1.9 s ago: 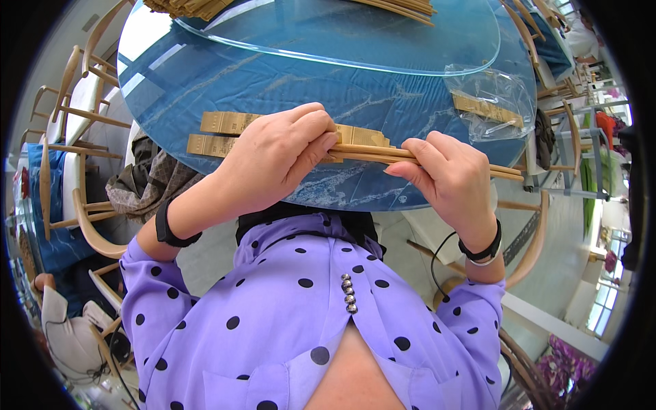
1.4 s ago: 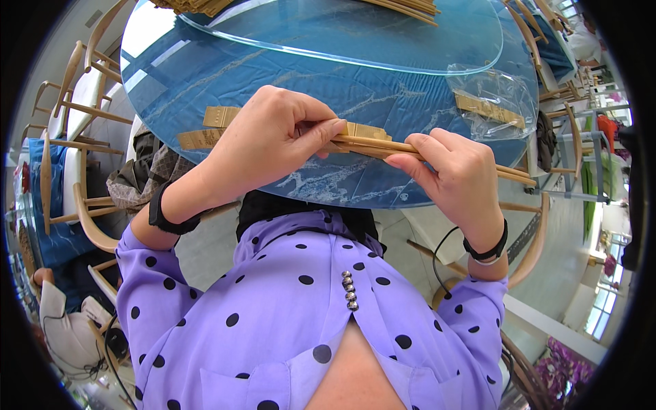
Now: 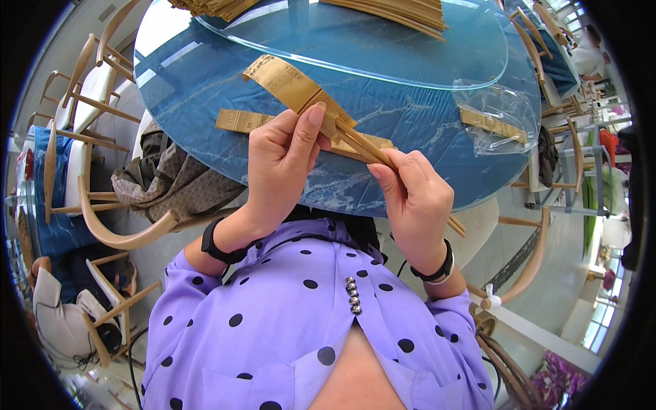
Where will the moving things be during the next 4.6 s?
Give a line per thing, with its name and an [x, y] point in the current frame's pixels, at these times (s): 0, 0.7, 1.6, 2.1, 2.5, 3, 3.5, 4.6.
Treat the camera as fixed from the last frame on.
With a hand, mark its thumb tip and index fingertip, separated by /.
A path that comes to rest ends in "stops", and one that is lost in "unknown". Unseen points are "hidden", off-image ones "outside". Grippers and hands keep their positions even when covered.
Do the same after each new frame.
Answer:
pair of wooden chopsticks: [392, 166] [372, 161] [319, 145] [311, 129] [315, 127] [295, 119] [295, 118] [262, 98]
gold paper chopstick sleeve: [294, 89] [284, 95] [218, 76] [219, 54] [235, 55] [197, 35] [224, 47] [240, 54]
left hand: [319, 110]/[323, 147] [307, 107]/[331, 118] [238, 85]/[262, 116] [242, 85]/[264, 83] [252, 85]/[279, 94] [208, 49]/[241, 57] [241, 75]/[266, 89] [253, 68]/[279, 96]
right hand: [368, 167]/[385, 157] [347, 159]/[362, 148] [356, 191]/[365, 177] [343, 182]/[356, 169] [340, 177]/[354, 166] [334, 181]/[348, 184] [332, 174]/[345, 190] [316, 202]/[305, 189]

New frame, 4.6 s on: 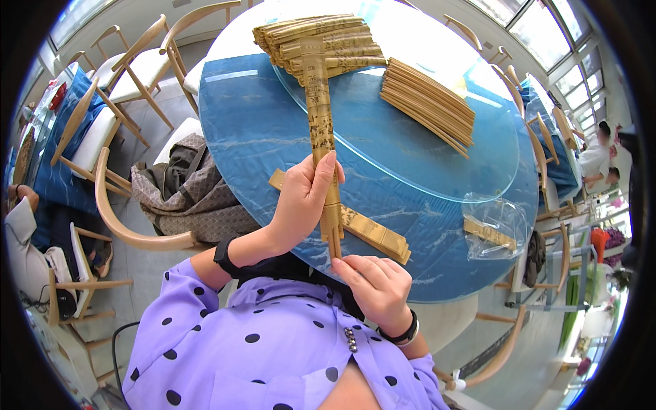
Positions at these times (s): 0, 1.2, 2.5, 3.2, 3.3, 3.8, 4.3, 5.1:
pair of wooden chopsticks: [327, 179] [340, 166] hidden hidden hidden hidden hidden hidden
gold paper chopstick sleeve: [322, 135] [340, 154] [367, 100] [315, 29] [319, 29] hidden hidden hidden
pair of wooden chopsticks: hidden hidden hidden [420, 123] [420, 124] [419, 128] [425, 144] [384, 283]
left hand: [331, 154]/[339, 181] [349, 160]/[351, 187] [340, 119]/[340, 115] [311, 49]/[314, 34] [314, 50]/[320, 34] [320, 127]/[330, 108] [323, 200]/[331, 179] [358, 266]/[336, 256]
right hand: [341, 273]/[338, 262] [339, 256]/[346, 242] [371, 232]/[379, 217] [447, 154]/[450, 146] [446, 149]/[449, 139] [438, 145]/[443, 140] [440, 162]/[441, 159] [374, 284]/[376, 273]

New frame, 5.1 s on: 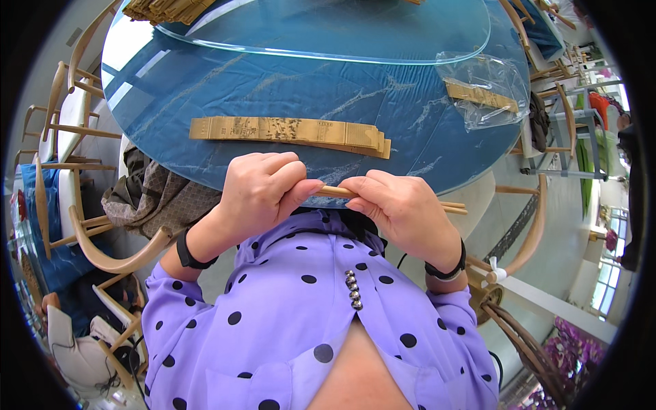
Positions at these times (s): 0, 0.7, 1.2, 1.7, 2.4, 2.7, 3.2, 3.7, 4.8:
pair of wooden chopsticks: [364, 195] [473, 175] [412, 134] [404, 140] [395, 137] [408, 127] [414, 117] [409, 122] [420, 155]
gold paper chopstick sleeve: [287, 129] [291, 129] [293, 128] [271, 136] [274, 128] [282, 125] [258, 111] [277, 132] [245, 122]
left hand: [321, 187]/[290, 184] [318, 146]/[325, 113] [321, 152]/[326, 112] [347, 185]/[348, 136] [338, 170]/[348, 128] [318, 153]/[321, 111] [300, 137]/[306, 90] [334, 181]/[348, 112] [308, 149]/[302, 106]
right hand: [351, 202]/[349, 186] [431, 171]/[438, 162] [382, 137]/[378, 125] [362, 166]/[354, 153] [352, 155]/[357, 158] [367, 142]/[376, 147] [379, 120]/[401, 112] [355, 158]/[344, 152] [385, 160]/[418, 154]

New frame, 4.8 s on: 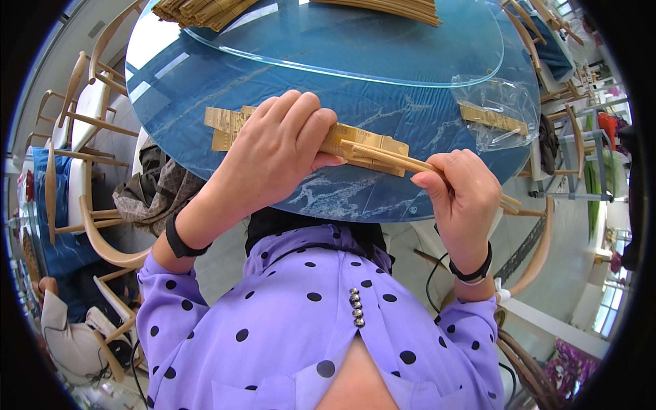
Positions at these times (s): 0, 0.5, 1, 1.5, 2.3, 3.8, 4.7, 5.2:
pair of wooden chopsticks: [435, 171] [437, 166] [435, 161] [428, 177] [397, 168] [388, 158] [410, 185] [402, 185]
gold paper chopstick sleeve: [275, 129] [269, 136] [262, 152] [269, 144] [294, 145] [284, 140] [246, 126] [259, 122]
left hand: [329, 161]/[328, 119] [336, 169]/[328, 129] [329, 139]/[326, 138] [335, 137]/[338, 133] [305, 162]/[341, 171] [335, 189]/[344, 157] [303, 169]/[306, 129] [308, 148]/[320, 118]
right hand: [402, 175]/[432, 171] [392, 172]/[418, 159] [389, 168]/[407, 147] [388, 186]/[407, 166] [352, 193]/[344, 193] [343, 185]/[346, 194] [376, 184]/[405, 189] [365, 178]/[389, 181]

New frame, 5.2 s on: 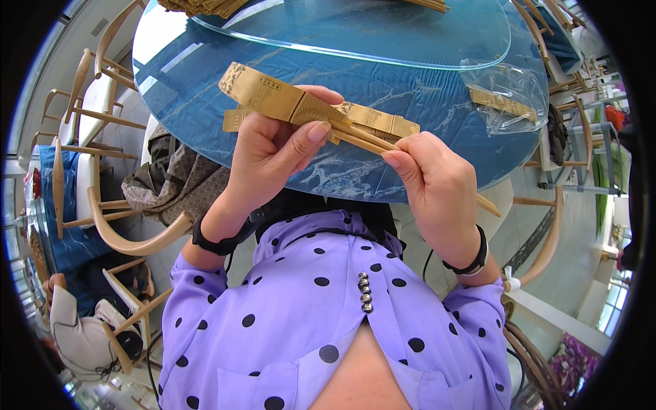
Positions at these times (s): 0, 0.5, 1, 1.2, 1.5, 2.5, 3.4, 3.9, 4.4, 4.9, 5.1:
pair of wooden chopsticks: [415, 161] [386, 157] [321, 128] [321, 123] [315, 129] [289, 127] [295, 133] [291, 129] [292, 108] [258, 118] [255, 117]
gold paper chopstick sleeve: [272, 98] [273, 82] [178, 85] [174, 80] [185, 68] [153, 85] [176, 73] [180, 71] [219, 53] [208, 80] [207, 80]
left hand: [321, 123]/[332, 94] [302, 108]/[303, 127] [194, 83]/[225, 83] [193, 82]/[229, 97] [212, 82]/[248, 101] [160, 81]/[194, 82] [183, 76]/[220, 84] [209, 93]/[244, 97] [233, 92]/[270, 103] [218, 90]/[265, 98] [216, 90]/[261, 99]
right hand: [379, 154]/[402, 158] [353, 150]/[367, 131] [349, 154]/[358, 133] [373, 169]/[389, 157] [355, 175]/[374, 172] [359, 190]/[353, 155] [358, 197]/[357, 178] [353, 197]/[351, 175] [345, 185]/[341, 160] [331, 191]/[327, 170] [326, 189]/[322, 169]

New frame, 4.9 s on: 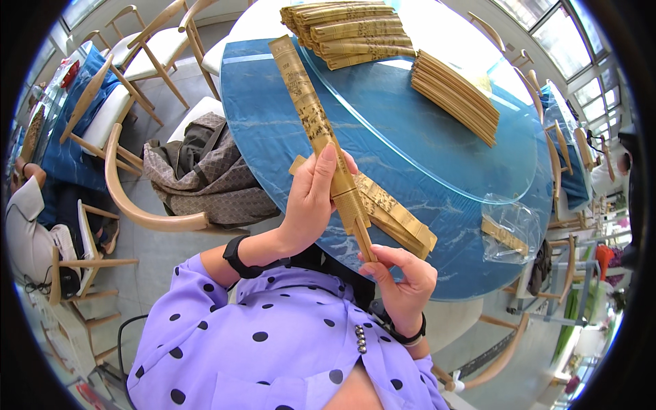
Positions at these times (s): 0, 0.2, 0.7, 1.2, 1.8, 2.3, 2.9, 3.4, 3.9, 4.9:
pair of wooden chopsticks: [340, 184] [339, 184] [338, 168] hidden hidden hidden hidden hidden hidden hidden
gold paper chopstick sleeve: [319, 130] [318, 129] [328, 137] [348, 137] [363, 140] [373, 132] [387, 146] [410, 151] [349, 6] hidden
left hand: [326, 146]/[352, 172] [325, 145]/[349, 171] [331, 145]/[355, 175] [353, 148]/[364, 182] [363, 171]/[366, 201] [379, 145]/[380, 181] [389, 166]/[385, 197] [405, 179]/[395, 205] [323, 13]/[328, 14] [332, 128]/[339, 116]
right hand: [364, 265]/[370, 249] [362, 262]/[369, 248] [354, 250]/[366, 240] [361, 240]/[369, 232] [343, 255]/[349, 243] [366, 247]/[382, 234] [378, 247]/[381, 243] [391, 247]/[391, 241] [472, 189]/[477, 186] [455, 134]/[460, 129]

